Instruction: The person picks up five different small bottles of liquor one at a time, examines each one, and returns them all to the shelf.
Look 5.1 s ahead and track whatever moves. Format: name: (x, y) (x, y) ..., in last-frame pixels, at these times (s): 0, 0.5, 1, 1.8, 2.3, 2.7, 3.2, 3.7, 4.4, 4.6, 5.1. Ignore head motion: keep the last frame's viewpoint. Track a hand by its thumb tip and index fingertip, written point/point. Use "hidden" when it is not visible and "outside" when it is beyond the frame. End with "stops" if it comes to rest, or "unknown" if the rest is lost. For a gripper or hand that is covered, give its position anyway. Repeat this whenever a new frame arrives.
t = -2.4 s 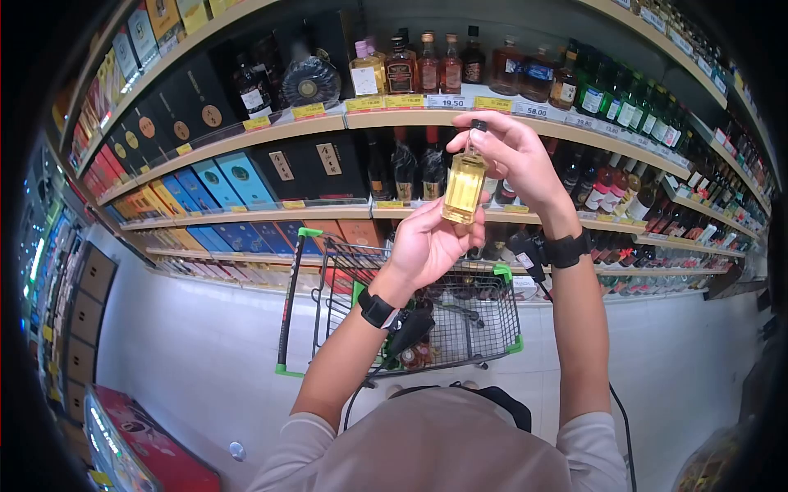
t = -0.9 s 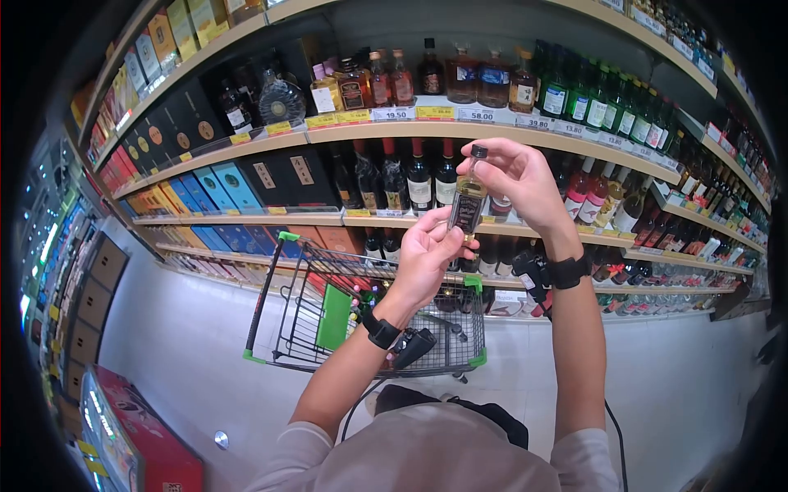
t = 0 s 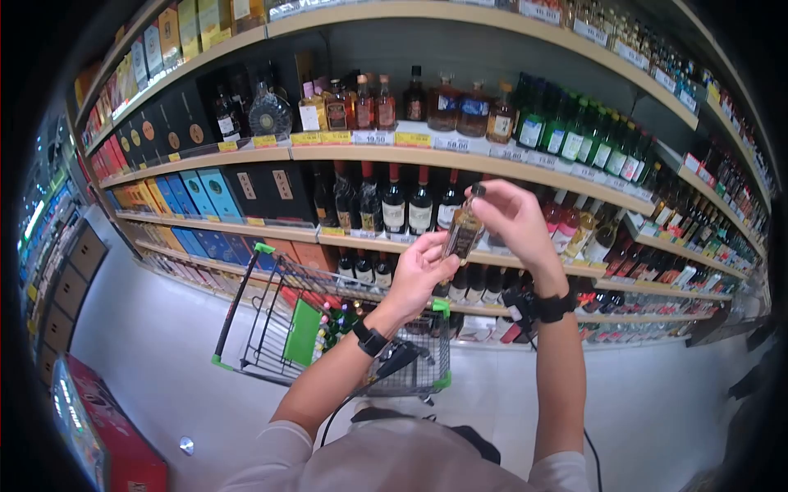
mini whiskey bottle with black label: (464, 230) (445, 220) (459, 184) (521, 41) outside outside outside outside outside outside outside
left hand: (455, 257)/(452, 236) (443, 252)/(440, 233) (433, 217)/(439, 193) (431, 42)/(436, 2) (435, 39)/(436, 2) (455, 36)/(436, 1) unknown
right hand: (475, 205)/(468, 196) (443, 193)/(446, 198) (458, 154)/(459, 160) (518, 16)/(525, 17) outside outside outside outside outside outside outside

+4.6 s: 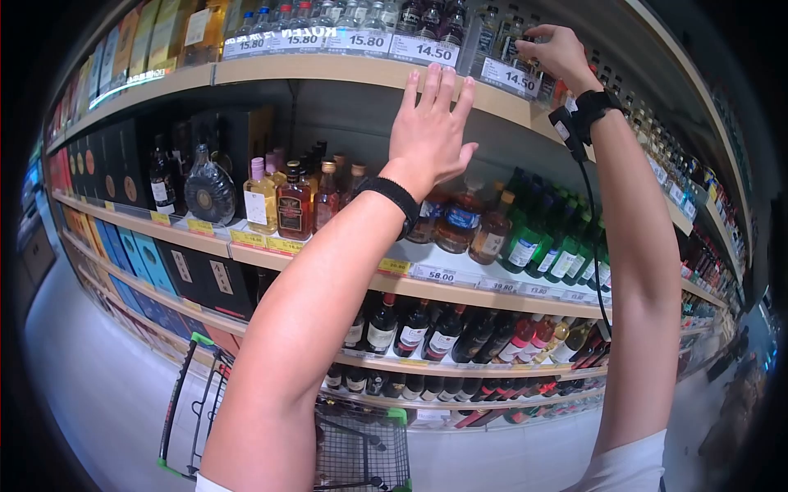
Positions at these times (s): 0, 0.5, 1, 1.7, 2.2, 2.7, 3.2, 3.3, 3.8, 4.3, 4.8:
mini whiskey bottle with black label: (527, 58) (547, 72) (546, 76) (552, 78) (552, 78) hidden hidden hidden hidden hidden hidden
right hand: (517, 44)/(527, 36) (554, 45)/(563, 43) (545, 60)/(556, 49) (534, 164)/(543, 149) (497, 339)/(505, 322) (430, 417)/(435, 404) (420, 462)/(422, 452) (416, 468)/(418, 458) (382, 486)/(382, 478) (325, 487)/(326, 482) (310, 488)/(309, 483)

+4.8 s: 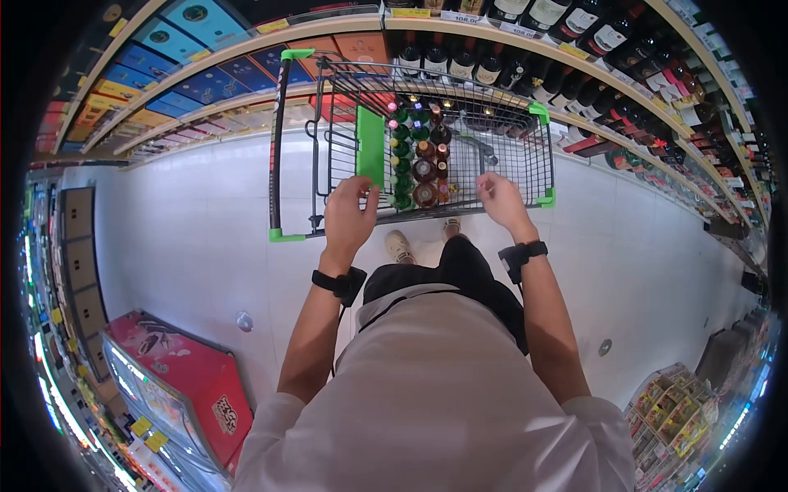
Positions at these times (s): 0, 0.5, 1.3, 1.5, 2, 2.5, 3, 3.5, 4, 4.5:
mini whiskey bottle with black label: hidden hidden (457, 180) (453, 184) (454, 192) (477, 170) (484, 89) (432, 33) outside (294, 20)
left hand: (374, 188)/(368, 182) (376, 172)/(372, 173) (402, 183)/(399, 179) (407, 187)/(403, 184) (400, 187)/(397, 182) (397, 170)/(393, 163) (389, 137)/(387, 125) (440, 75)/(411, 22) (339, 35)/(396, 13) (297, 82)/(307, 36)
right hand: (483, 190)/(480, 183) (486, 166)/(485, 165) (463, 186)/(455, 181) (453, 183)/(451, 183) (450, 189)/(452, 190) (478, 170)/(478, 170) (495, 82)/(497, 75) outside outside outside

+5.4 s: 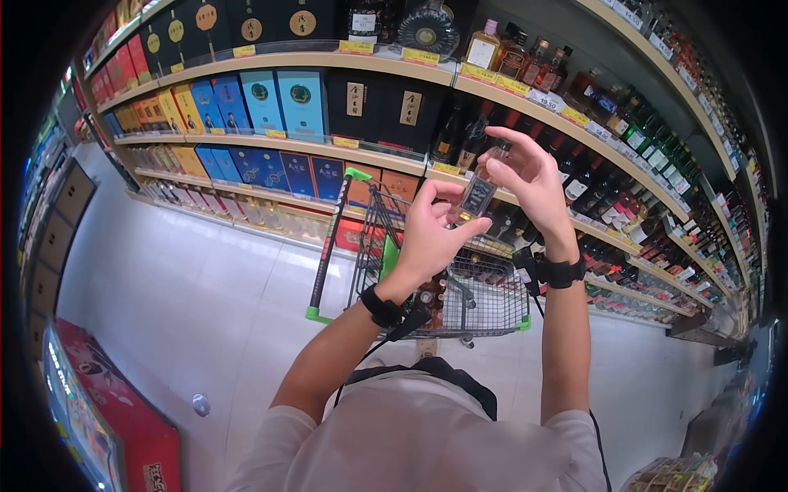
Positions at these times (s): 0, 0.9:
mini whiskey bottle with black label: (480, 191) (544, 167)
left hand: (484, 222)/(462, 190) (525, 177)/(543, 177)
right hand: (490, 166)/(489, 135) (558, 140)/(549, 133)

